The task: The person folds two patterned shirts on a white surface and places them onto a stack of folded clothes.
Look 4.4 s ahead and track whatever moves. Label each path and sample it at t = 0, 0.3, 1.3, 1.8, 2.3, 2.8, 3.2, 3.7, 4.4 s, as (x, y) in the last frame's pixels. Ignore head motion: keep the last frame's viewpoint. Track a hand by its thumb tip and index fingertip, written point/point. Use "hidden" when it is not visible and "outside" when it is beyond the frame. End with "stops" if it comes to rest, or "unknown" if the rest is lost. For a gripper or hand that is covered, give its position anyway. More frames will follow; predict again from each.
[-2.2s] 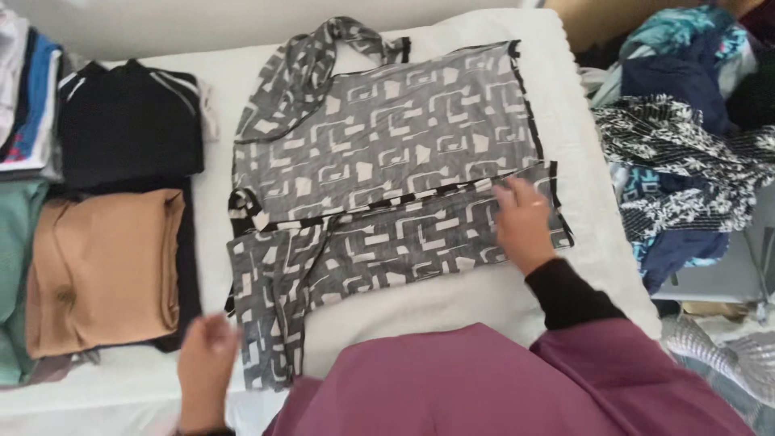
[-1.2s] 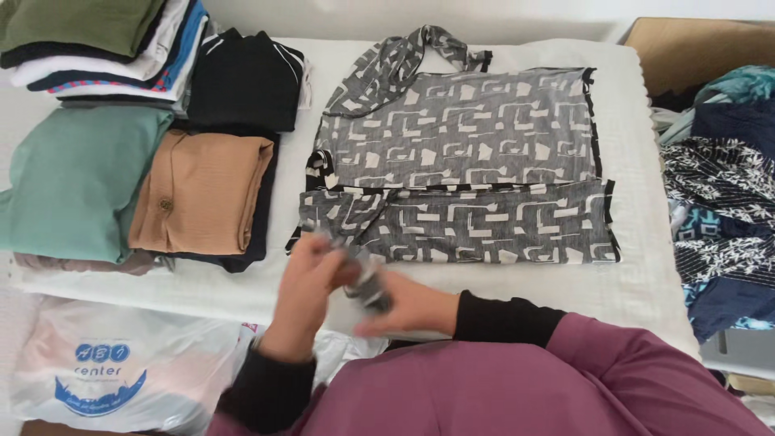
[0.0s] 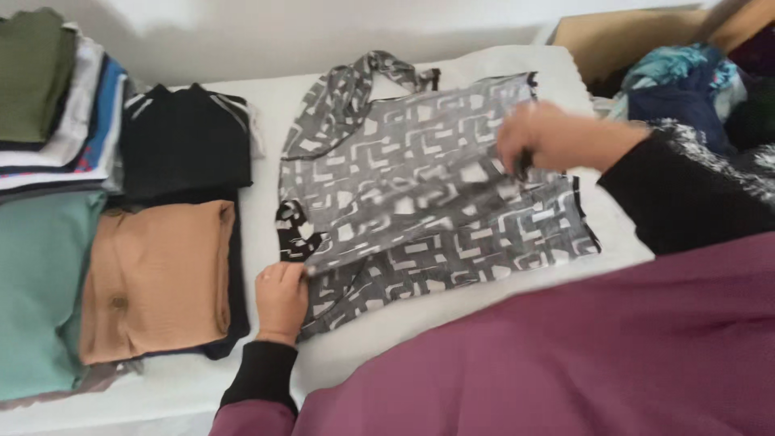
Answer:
gray geometric-patterned shirt: (412, 200) (412, 204) (407, 201) (405, 205) (401, 196) (419, 244) (423, 239) (410, 244) (428, 234)
left hand: (301, 282)/(304, 274) (297, 288)/(303, 283) (325, 225)/(322, 222) (295, 144)/(284, 137) (306, 114)/(300, 113) (313, 238)/(314, 240) (325, 241)/(318, 224) (327, 242)/(321, 231) (332, 242)/(329, 235)
right hand: (525, 161)/(507, 173) (542, 191)/(523, 206) (500, 197)/(497, 195) (513, 91)/(500, 75) (513, 93)/(511, 90) (558, 183)/(545, 180) (545, 179)/(536, 181) (426, 91)/(419, 74) (497, 152)/(483, 135)

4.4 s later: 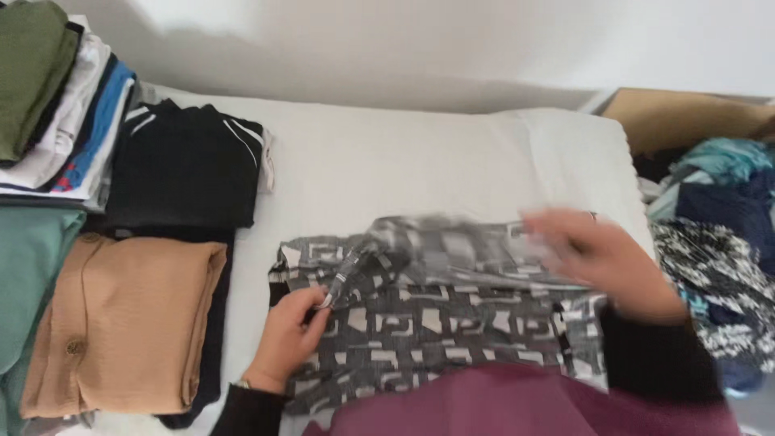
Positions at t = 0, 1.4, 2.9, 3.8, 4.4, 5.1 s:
gray geometric-patterned shirt: (436, 309) (433, 306) (447, 307) (458, 303) (516, 307) (417, 315)
left hand: (326, 313)/(324, 304) (330, 275)/(329, 271) (292, 307)/(279, 280) (496, 237)/(507, 224) (573, 236)/(575, 232) (400, 253)/(417, 257)
right hand: (536, 259)/(521, 231) (589, 256)/(594, 263) (463, 330)/(467, 297) (582, 351)/(610, 353) (604, 358)/(614, 352) (460, 388)/(454, 351)

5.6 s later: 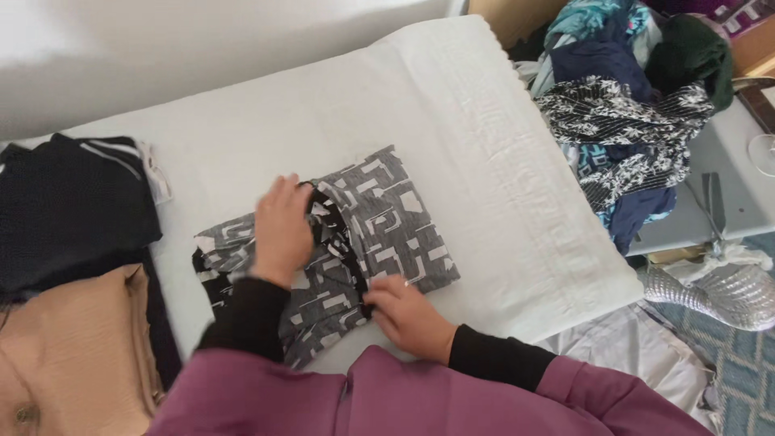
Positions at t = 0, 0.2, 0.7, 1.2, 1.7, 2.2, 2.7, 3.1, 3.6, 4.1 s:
gray geometric-patterned shirt: (337, 252) (321, 243) (326, 266) (362, 252) (378, 252) (389, 254) (419, 205) (417, 207) (418, 265) (413, 272)
left hand: (299, 218)/(317, 189) (341, 274)/(336, 240) (235, 366)/(205, 346) (330, 383)/(328, 363) (273, 309)/(258, 282) (254, 273)/(263, 247) (355, 153)/(342, 122) (356, 201)/(340, 193) (368, 314)/(353, 305) (341, 252)/(339, 257)
right hand: (375, 311)/(364, 295) (357, 288)/(347, 254) (393, 316)/(371, 277) (488, 205)/(454, 206) (386, 370)/(372, 368) (419, 335)/(396, 321) (495, 215)/(502, 203) (453, 250)/(460, 260) (510, 254)/(509, 252) (452, 199)/(462, 190)

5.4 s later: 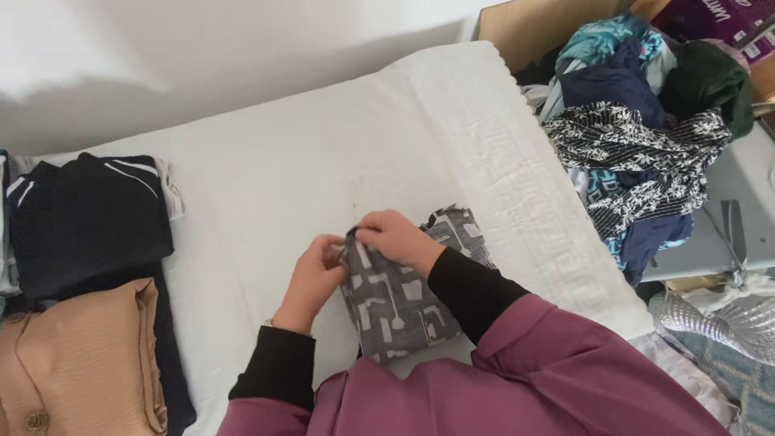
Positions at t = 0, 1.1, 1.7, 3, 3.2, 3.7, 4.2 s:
gray geometric-patterned shirt: (409, 291) (412, 278) (414, 270) (319, 282) (238, 258) outside (47, 185)
left hand: (343, 272)/(348, 247) (416, 287)/(390, 238) (360, 315)/(332, 288) (84, 399)/(102, 365) outside outside outside
right hand: (357, 236)/(360, 241) (435, 258)/(440, 221) (476, 262)/(487, 236) (279, 344)/(275, 329) (89, 334)/(107, 311) outside outside

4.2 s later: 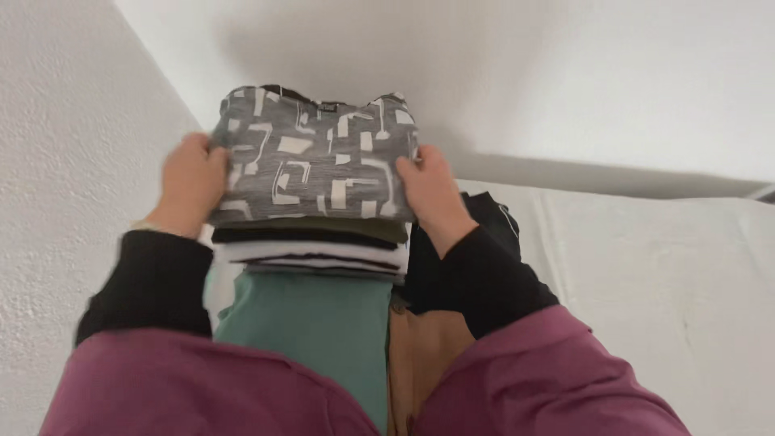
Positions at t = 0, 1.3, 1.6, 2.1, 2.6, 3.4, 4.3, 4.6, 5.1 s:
gray geometric-patterned shirt: (315, 157) (316, 121) (268, 97) (268, 97) hidden hidden hidden hidden hidden
left hand: (231, 151)/(224, 154) (328, 114)/(302, 82) (406, 205)/(397, 152) outside/(571, 412) (558, 429)/(562, 392) (550, 421)/(547, 385) (736, 419)/(732, 382) (734, 414)/(735, 378) (736, 415)/(727, 379)
right hand: (391, 164)/(396, 160) (428, 220)/(423, 189) (541, 389)/(540, 362) outside/(600, 411) outside outside outside outside outside

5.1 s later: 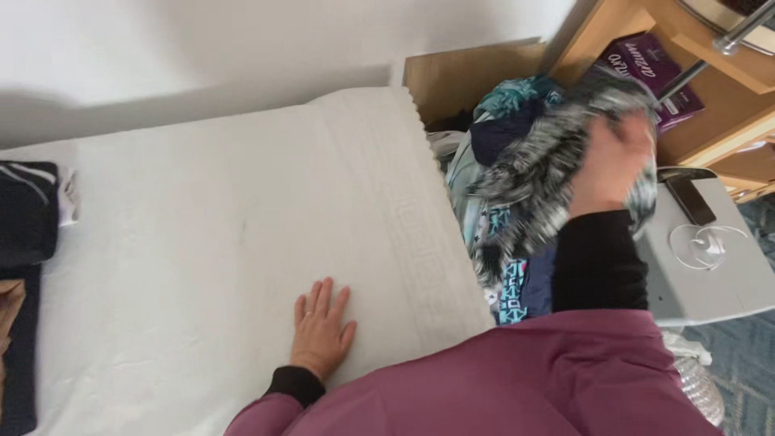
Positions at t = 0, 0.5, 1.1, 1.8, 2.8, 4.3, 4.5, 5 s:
black-and-white floral shirt: (557, 163) (255, 286) (261, 274) (279, 290) (230, 336) (197, 401) (229, 386) (224, 288)
left hand: (351, 320)/(346, 287) (192, 346)/(180, 324) (253, 351)/(256, 343) (243, 332)/(231, 319) (151, 394)/(163, 349) outside/(77, 422) outside (45, 296)/(35, 261)
right hand: (590, 128)/(598, 138) (298, 379)/(292, 369) (351, 307)/(345, 277) (309, 334)/(316, 327) (364, 321)/(356, 319) (403, 380)/(402, 369) (438, 382)/(431, 364) (376, 221)/(386, 203)

